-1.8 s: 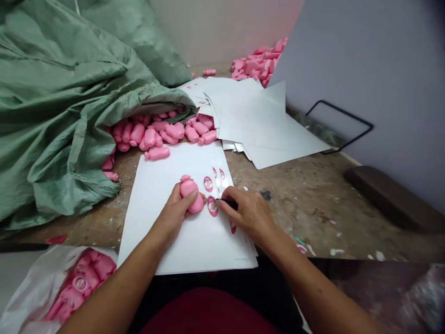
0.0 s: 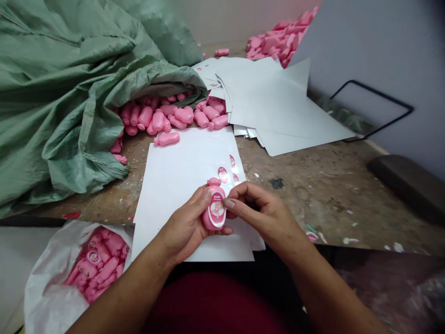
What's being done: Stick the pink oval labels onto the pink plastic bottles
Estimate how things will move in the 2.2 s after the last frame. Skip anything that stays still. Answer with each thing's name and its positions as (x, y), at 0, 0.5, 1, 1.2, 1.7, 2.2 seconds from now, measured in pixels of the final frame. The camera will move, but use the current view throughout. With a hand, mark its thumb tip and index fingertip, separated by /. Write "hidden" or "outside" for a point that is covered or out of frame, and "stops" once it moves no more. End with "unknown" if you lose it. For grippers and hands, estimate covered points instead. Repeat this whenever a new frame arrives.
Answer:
pink plastic bottle: (214, 206) (214, 203) (213, 209) (135, 236) hidden hidden
pink oval label: (217, 209) (215, 204) (213, 213) (132, 241) hidden hidden
small black blade tool: hidden (248, 190) (243, 188) (246, 180) (241, 171) (239, 178)
left hand: (213, 188)/(224, 186) (226, 203)/(222, 182) (234, 234)/(219, 190) (144, 240)/(146, 214) (228, 190)/(229, 164) (224, 198)/(223, 170)
right hand: (223, 200)/(229, 205) (236, 191)/(235, 190) (225, 193)/(229, 190) (238, 181)/(236, 184) (235, 168)/(231, 168) (232, 174)/(229, 177)

